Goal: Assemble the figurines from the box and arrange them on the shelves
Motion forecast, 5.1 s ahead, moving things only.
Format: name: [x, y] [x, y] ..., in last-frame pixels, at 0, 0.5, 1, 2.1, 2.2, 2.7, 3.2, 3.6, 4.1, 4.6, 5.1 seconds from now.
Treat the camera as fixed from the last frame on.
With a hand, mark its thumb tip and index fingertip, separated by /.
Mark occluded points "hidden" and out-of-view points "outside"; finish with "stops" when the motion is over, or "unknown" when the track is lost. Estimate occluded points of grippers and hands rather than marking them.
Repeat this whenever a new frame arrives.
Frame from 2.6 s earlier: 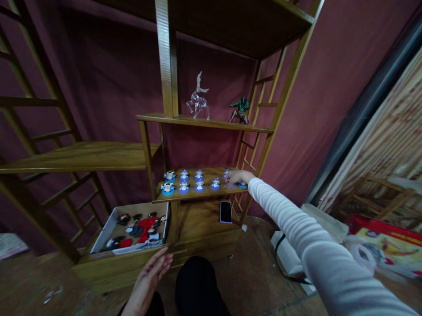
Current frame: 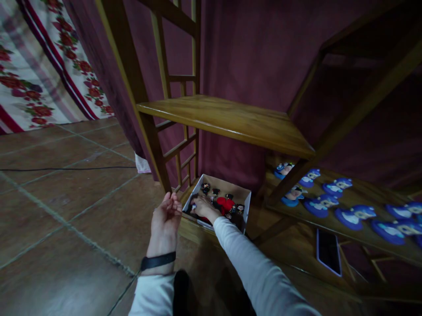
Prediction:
small blue and white figurine: [194, 207] [232, 220] [241, 224] [238, 215] [238, 217] [233, 219] [229, 217] [222, 214] stops
round gray figurine base: hidden hidden hidden hidden hidden hidden [204, 201] [218, 204] [187, 196] [177, 192] [193, 192]
left hand: [173, 202]/[168, 195] [193, 199]/[192, 195] [229, 224]/[235, 219] [203, 206]/[203, 200] [205, 207]/[202, 201] unknown
right hand: [192, 213]/[190, 206] [232, 215]/[231, 209] [243, 222]/[238, 218] [237, 219]/[233, 210] [237, 220]/[233, 211] [232, 222]/[228, 215] [233, 217]/[231, 209] [228, 210]/[225, 206] [245, 210]/[241, 202] [241, 205]/[237, 203] [239, 208]/[234, 205]

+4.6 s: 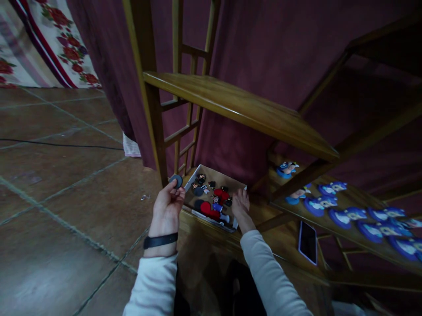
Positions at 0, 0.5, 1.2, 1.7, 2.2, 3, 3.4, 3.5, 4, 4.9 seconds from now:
round gray figurine base: [175, 181] [192, 182] [230, 203] [232, 202] [231, 202] hidden hidden hidden [225, 207] [247, 294]
black-haired figurine in dark outfit: [229, 202] [232, 201] [236, 200] [236, 199] [236, 201] [231, 200] [229, 202] [228, 203] [225, 198] [232, 246]
left hand: [177, 182]/[174, 182] [193, 184]/[191, 183] [227, 201]/[229, 199] [232, 199]/[230, 198] [233, 200]/[230, 200] [230, 201]/[229, 200] [231, 204]/[225, 204] [230, 205]/[222, 205] [225, 206]/[220, 206] [245, 283]/[245, 281]
right hand: [237, 198]/[232, 196] [235, 201]/[229, 197] [238, 204]/[239, 195] [238, 205]/[238, 195] [237, 205]/[236, 199] [232, 205]/[231, 199] [231, 208]/[228, 201] [230, 208]/[227, 201] [234, 211]/[235, 199] [254, 296]/[248, 279]

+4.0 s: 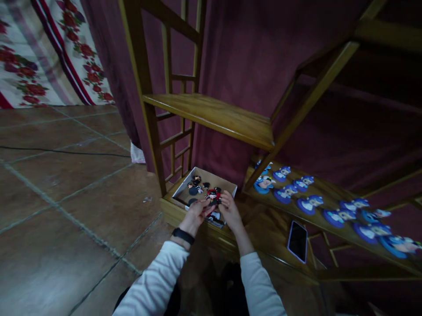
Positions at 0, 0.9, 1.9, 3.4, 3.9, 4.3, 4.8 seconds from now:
round gray figurine base: [212, 202] [223, 272] hidden [228, 258] [227, 257] [226, 258] [219, 261]
black-haired figurine in dark outfit: [217, 197] [224, 259] [224, 258] [225, 271] [224, 270] [223, 272] [221, 247]
left hand: [212, 201]/[208, 201] [222, 263]/[223, 262] [221, 264]/[217, 262] [224, 270]/[221, 260] [223, 266]/[219, 254] [223, 266]/[221, 253] [219, 251]/[217, 246]
right hand: [220, 205]/[221, 194] [227, 271]/[225, 260] [223, 270]/[226, 267] [230, 269]/[230, 254] [230, 267]/[228, 252] [230, 269]/[229, 255] [226, 261]/[225, 250]

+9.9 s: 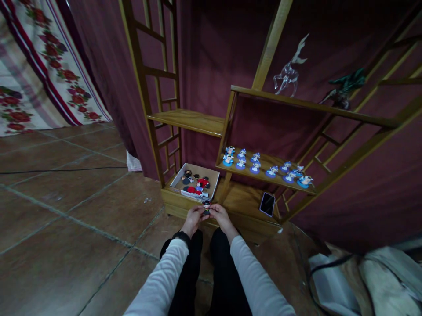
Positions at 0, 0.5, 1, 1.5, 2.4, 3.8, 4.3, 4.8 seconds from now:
black-haired figurine in dark outfit: [206, 206] [208, 206] [206, 206] [209, 207] [215, 206] [210, 206] [208, 206] [212, 205]
left hand: [206, 209]/[205, 208] [207, 209]/[207, 206] [208, 210]/[207, 209] [209, 211]/[209, 209] [213, 214]/[212, 205] [210, 212]/[212, 206] [210, 212]/[211, 208] [213, 213]/[211, 205]

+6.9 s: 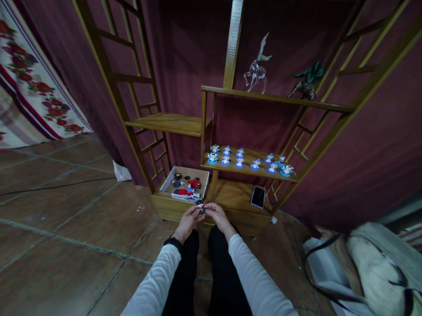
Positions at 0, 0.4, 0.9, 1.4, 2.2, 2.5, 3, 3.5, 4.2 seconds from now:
round gray figurine base: [202, 212] [202, 213] [200, 208] [203, 213] [201, 215] [201, 214] [202, 212] [202, 211] [195, 205]
left hand: [201, 211]/[201, 207] [202, 210]/[201, 206] [202, 210]/[200, 208] [203, 211]/[201, 210] [204, 210]/[200, 211] [202, 209]/[200, 209] [202, 208]/[202, 208] [202, 211]/[201, 208] [192, 207]/[193, 204]
right hand: [206, 211]/[204, 208] [205, 211]/[204, 206] [204, 213]/[203, 205] [203, 213]/[204, 207] [203, 214]/[203, 207] [202, 213]/[202, 207] [204, 213]/[206, 205] [202, 214]/[205, 204] [194, 209]/[197, 198]

